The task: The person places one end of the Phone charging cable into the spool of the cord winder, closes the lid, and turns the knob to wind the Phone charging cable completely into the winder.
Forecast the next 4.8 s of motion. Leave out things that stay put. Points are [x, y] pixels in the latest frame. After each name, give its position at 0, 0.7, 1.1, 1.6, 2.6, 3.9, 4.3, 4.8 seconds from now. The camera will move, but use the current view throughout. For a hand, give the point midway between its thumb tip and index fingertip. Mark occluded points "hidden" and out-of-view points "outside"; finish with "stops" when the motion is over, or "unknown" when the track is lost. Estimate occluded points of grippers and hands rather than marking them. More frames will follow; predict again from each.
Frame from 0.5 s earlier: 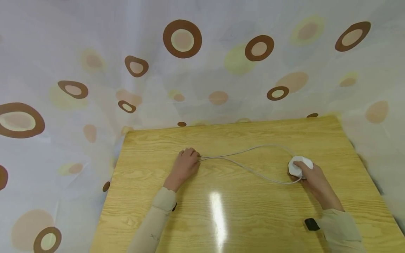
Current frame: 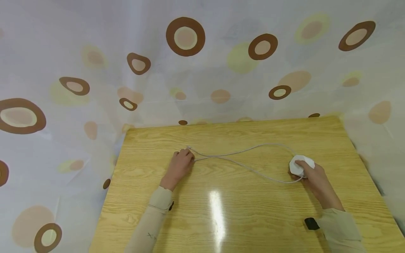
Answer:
white phone charging cable: [278, 181] [278, 182] [277, 185] [274, 189] [273, 188] [274, 194] [274, 195] [273, 190]
left hand: [199, 159] [201, 159] [218, 161] [235, 170] [254, 190] [250, 196] [230, 181] [198, 166]

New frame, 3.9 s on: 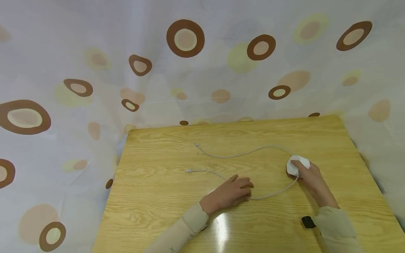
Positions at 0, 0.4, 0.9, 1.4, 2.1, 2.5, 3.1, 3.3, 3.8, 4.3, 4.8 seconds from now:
white octagonal cord winder: [298, 166] [298, 166] [298, 166] [298, 166] [297, 166] [298, 167] [298, 166] [298, 166] [298, 166] [297, 167] [290, 169]
white phone charging cable: [275, 193] [274, 194] [274, 189] [273, 178] [274, 179] [275, 178] [273, 175] [273, 174] [273, 174] [273, 179] [267, 189]
left hand: [251, 195] [231, 180] [199, 165] [196, 155] [201, 146] [199, 150] [194, 152] [193, 153] [192, 154] [193, 154] [206, 157]

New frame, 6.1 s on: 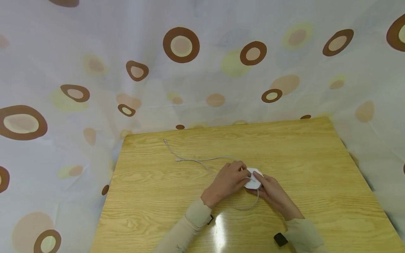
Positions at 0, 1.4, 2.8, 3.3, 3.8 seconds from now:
white phone charging cable: [244, 209] [218, 154] [221, 155] [244, 198] [242, 200]

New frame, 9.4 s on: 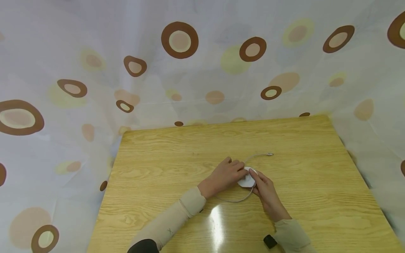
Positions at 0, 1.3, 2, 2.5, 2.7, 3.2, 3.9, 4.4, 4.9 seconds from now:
white phone charging cable: [242, 200] [242, 202] [250, 197] [251, 197] [251, 197] [252, 196] [253, 192] stops

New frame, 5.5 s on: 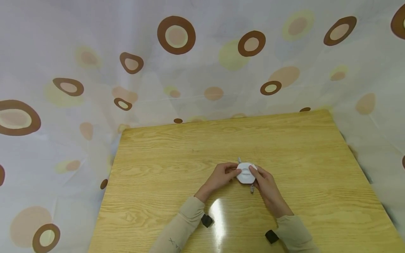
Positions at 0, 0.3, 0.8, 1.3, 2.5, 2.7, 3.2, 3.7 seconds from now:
white octagonal cord winder: [247, 173] [245, 174] [239, 172] [231, 170] stops
white phone charging cable: [252, 188] [250, 189] [233, 186] [241, 163] [246, 169] [245, 169] [243, 173] hidden
right hand: [252, 164] [252, 165] [249, 166] [244, 171] [243, 174] stops

